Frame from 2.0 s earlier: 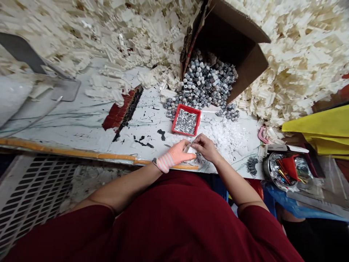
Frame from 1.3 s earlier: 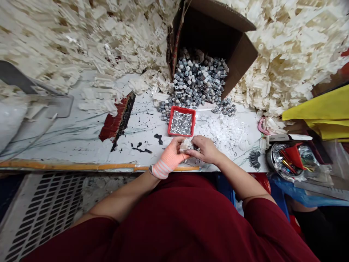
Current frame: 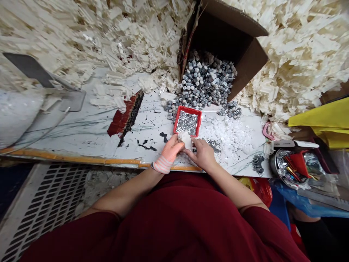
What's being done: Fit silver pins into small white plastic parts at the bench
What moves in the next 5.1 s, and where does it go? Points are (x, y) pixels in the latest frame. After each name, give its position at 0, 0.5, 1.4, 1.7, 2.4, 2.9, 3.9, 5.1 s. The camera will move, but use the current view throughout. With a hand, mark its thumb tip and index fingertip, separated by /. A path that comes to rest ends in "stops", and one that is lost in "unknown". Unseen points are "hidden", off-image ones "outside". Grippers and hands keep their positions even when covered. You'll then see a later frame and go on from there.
stack of white plastic parts: (185, 140) (188, 146) (189, 145) (188, 146) (186, 148) (183, 146) (186, 144) hidden
left hand: (186, 144)/(186, 138) (194, 154)/(189, 142) (190, 147)/(188, 139) (192, 150)/(189, 143) (189, 157)/(188, 145) (188, 152)/(186, 144) (190, 149)/(188, 142) (139, 82)/(130, 72)
right hand: (183, 151)/(189, 140) (187, 154)/(194, 148) (187, 157)/(194, 146) (179, 160)/(187, 149) (186, 161)/(190, 151) (189, 151)/(189, 150) (180, 156)/(189, 149) (207, 144)/(206, 140)

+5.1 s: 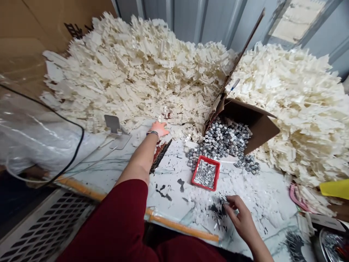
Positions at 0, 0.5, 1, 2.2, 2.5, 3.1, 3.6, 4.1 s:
handful of cream plastic strips: (162, 133) (170, 155) stops
small white plastic part: hidden hidden (152, 161) (196, 203) (211, 217) (209, 215) (203, 218) (206, 216)
right hand: (227, 205)/(225, 199) (222, 206)/(221, 200) (241, 209)/(240, 205) (229, 196)/(225, 192) (220, 203)/(218, 201) (214, 203)/(213, 205) (229, 197)/(228, 194) (225, 197)/(224, 197)

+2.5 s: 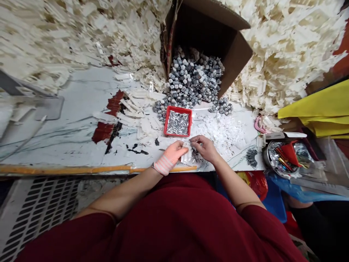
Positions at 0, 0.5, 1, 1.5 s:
right hand: (192, 143)/(191, 142) (188, 145)/(187, 146) (204, 138)/(203, 136) (200, 138)/(199, 138)

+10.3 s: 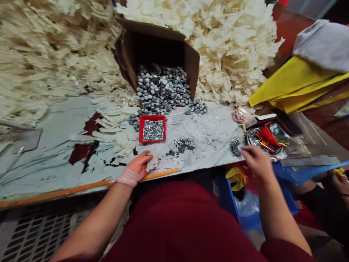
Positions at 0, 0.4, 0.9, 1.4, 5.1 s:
small white plastic part: (151, 163) (151, 159) (155, 158) (156, 159) (171, 162)
left hand: (153, 158)/(151, 155) (154, 153)/(154, 152) (157, 151)/(156, 151) (159, 151)/(158, 151) unknown
right hand: (243, 150)/(241, 150) (182, 134)/(181, 134) (170, 139)/(170, 137) (186, 145)/(187, 146) (170, 163)/(173, 160)

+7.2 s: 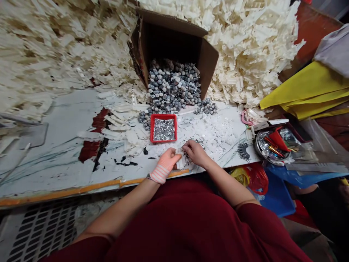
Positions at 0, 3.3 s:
small white plastic part: (181, 160) (180, 167)
right hand: (183, 148)/(184, 150) (181, 157)/(180, 157)

